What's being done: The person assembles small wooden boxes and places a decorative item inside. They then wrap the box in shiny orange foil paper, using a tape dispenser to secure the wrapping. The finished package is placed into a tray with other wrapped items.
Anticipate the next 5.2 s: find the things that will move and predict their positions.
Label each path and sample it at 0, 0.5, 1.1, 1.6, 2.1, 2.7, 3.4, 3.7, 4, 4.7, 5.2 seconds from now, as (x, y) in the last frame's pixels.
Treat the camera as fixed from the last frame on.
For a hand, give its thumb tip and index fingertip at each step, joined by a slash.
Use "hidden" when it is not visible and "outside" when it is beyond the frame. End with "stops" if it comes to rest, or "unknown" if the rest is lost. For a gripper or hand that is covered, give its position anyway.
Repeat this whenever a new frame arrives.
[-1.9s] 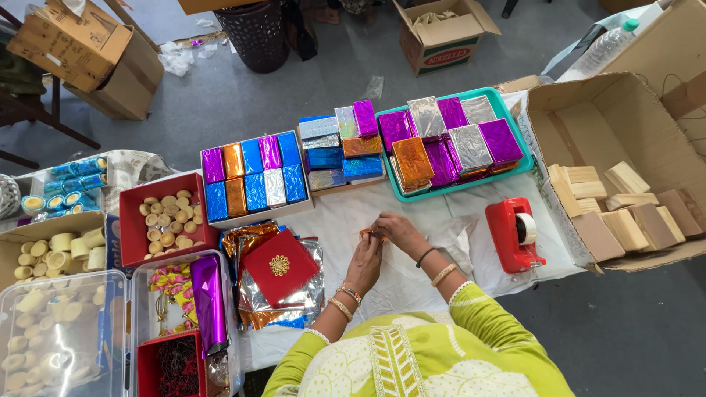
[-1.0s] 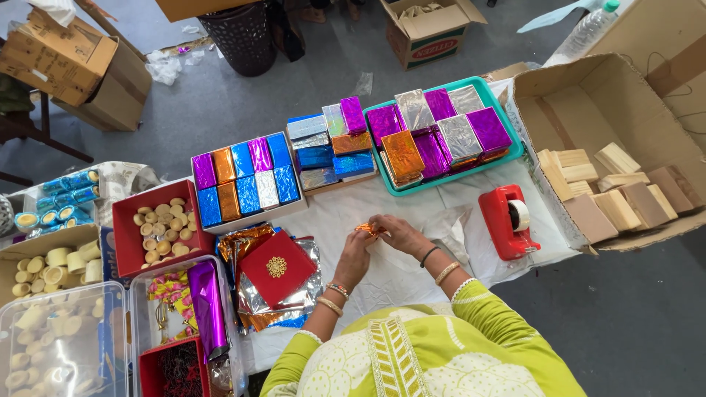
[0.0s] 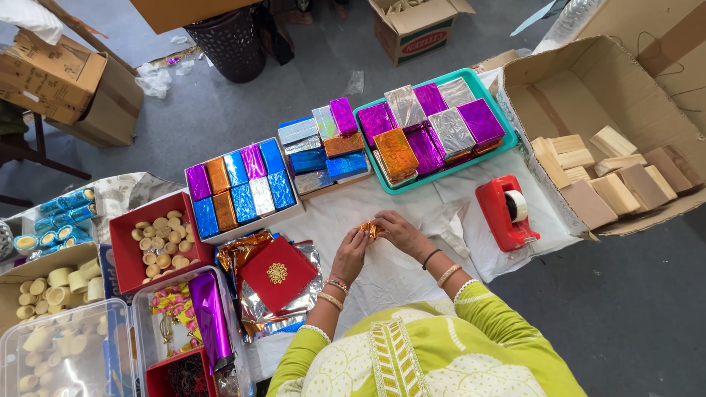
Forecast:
right hand: (378, 235)/(375, 221) (378, 235)/(371, 229) (379, 227)/(375, 223) (380, 225)/(376, 222) (380, 225)/(377, 223) (382, 227)/(380, 223) (382, 238)/(377, 230) (386, 236)/(377, 230) (386, 236)/(378, 227) (517, 257)/(519, 248) (551, 236)/(550, 229)

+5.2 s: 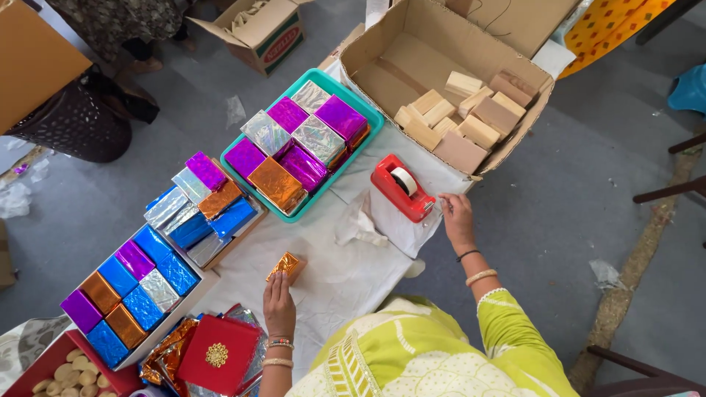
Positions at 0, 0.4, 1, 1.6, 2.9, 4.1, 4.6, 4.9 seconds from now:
orange foil-wrapped box: (287, 268) (287, 265) (288, 268) (287, 268) (280, 274) (279, 274) (275, 274) (271, 277)
right hand: (442, 201)/(440, 195) (423, 197)/(428, 197) (428, 197)/(429, 197) (429, 203)/(428, 199) (434, 214)/(439, 210) (322, 259)/(322, 256) (283, 271)/(284, 268) (277, 275)/(279, 268)

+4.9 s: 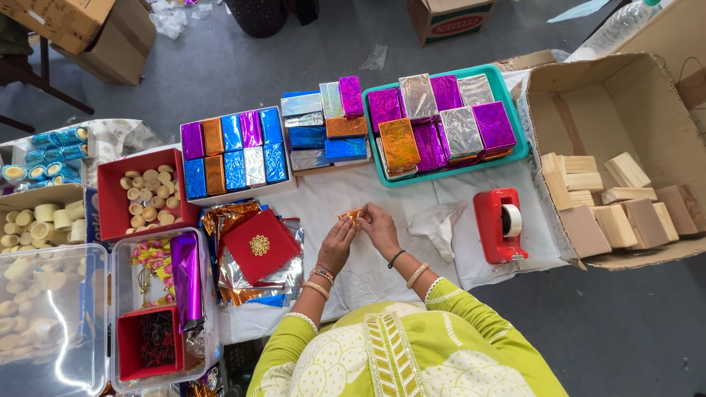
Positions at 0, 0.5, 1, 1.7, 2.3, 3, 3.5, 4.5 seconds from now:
orange foil-wrapped box: (352, 217) (357, 216) (358, 216) (365, 238) (367, 250) (427, 244) (471, 206) (504, 72)
left hand: (347, 237)/(355, 224) (348, 237)/(356, 223) (348, 235)/(355, 222) (362, 265)/(361, 239) (359, 262)/(357, 251) (372, 256)/(365, 235) (366, 271)/(359, 239) (372, 281)/(365, 246)
right hand: (358, 219)/(364, 214) (364, 226)/(365, 216) (364, 226)/(363, 218) (387, 234)/(374, 239) (385, 258)/(379, 251) (439, 258)/(430, 247) (476, 224)/(468, 214) (502, 94)/(499, 89)

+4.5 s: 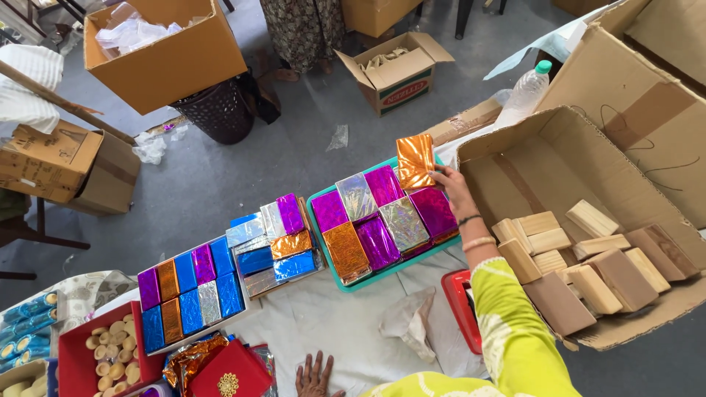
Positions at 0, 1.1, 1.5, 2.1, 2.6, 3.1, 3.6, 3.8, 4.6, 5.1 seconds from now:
orange foil-wrapped box: (416, 161) (401, 179) (390, 176) stops
small hinged wooden box: (622, 279) (622, 279) (622, 279) (622, 279) (625, 277) (634, 276) (378, 342) (362, 356) (326, 369) (328, 371)
left hand: (349, 389)/(332, 351) (336, 371)/(335, 353) (331, 378)/(330, 357) outside/(330, 362) (346, 392)/(330, 355) (325, 358)/(329, 342) (375, 344)/(372, 314) (363, 348)/(361, 321) (325, 362)/(336, 339) (324, 354)/(342, 348)
right hand: (430, 173)/(428, 166) (415, 174)/(419, 165) (514, 208)/(518, 201) (579, 254)/(606, 248) (591, 278)/(637, 248) (584, 264)/(658, 256) (375, 318)/(396, 297) (357, 331)/(375, 310) (330, 344)/(344, 320) (339, 346)/(347, 329)

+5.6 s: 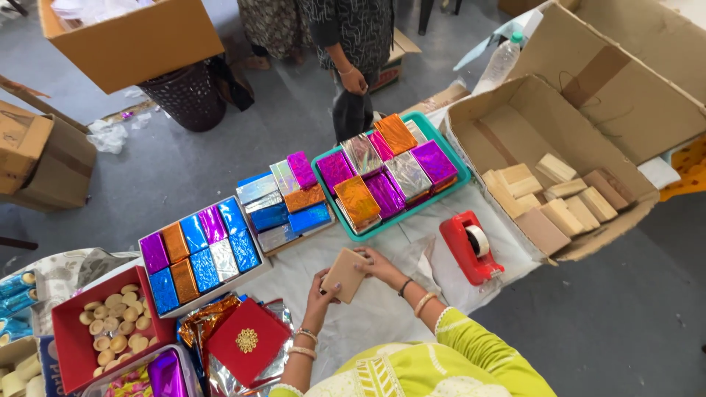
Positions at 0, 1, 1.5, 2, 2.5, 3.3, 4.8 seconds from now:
small hinged wooden box: (345, 275) (355, 297) (353, 298) (346, 299) (345, 299) (354, 294) (352, 285)
crumpled white cloth: (419, 260) (419, 260) (419, 260) (419, 260) (419, 260) (351, 266) (399, 257)
left hand: (338, 283)/(333, 269) (346, 321)/(337, 284) (349, 319)/(337, 283) (348, 323)/(320, 288) (344, 324)/(319, 302) (332, 293)/(329, 290) outside/(326, 370)
right hand: (354, 265)/(354, 251) (370, 311)/(355, 276) (372, 311)/(351, 280) (354, 294)/(349, 282) (350, 285)/(343, 279) (342, 288)/(343, 276) (408, 286)/(404, 271)

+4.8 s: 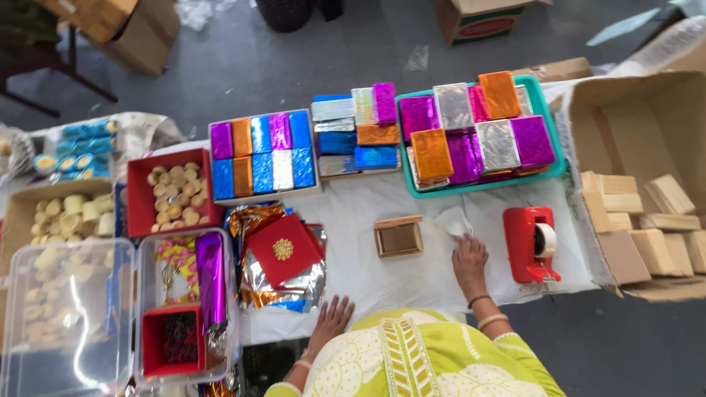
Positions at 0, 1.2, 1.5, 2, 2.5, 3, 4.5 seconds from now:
yellow and pink tassel ornament: (174, 260) (174, 260) (174, 260) (175, 263) (176, 264) (170, 278) (340, 279)
left hand: (352, 329)/(352, 302) (186, 290)/(174, 286) (206, 279)/(191, 278) (188, 275)/(181, 273) (167, 267)/(158, 265) (151, 268)/(149, 269) (330, 270)/(327, 267)
right hand: (455, 254)/(456, 238) (419, 274)/(427, 272) (419, 274)/(427, 273) (420, 273)/(428, 273) (418, 273)/(428, 272) (409, 274)/(416, 271) (353, 286)/(347, 272)

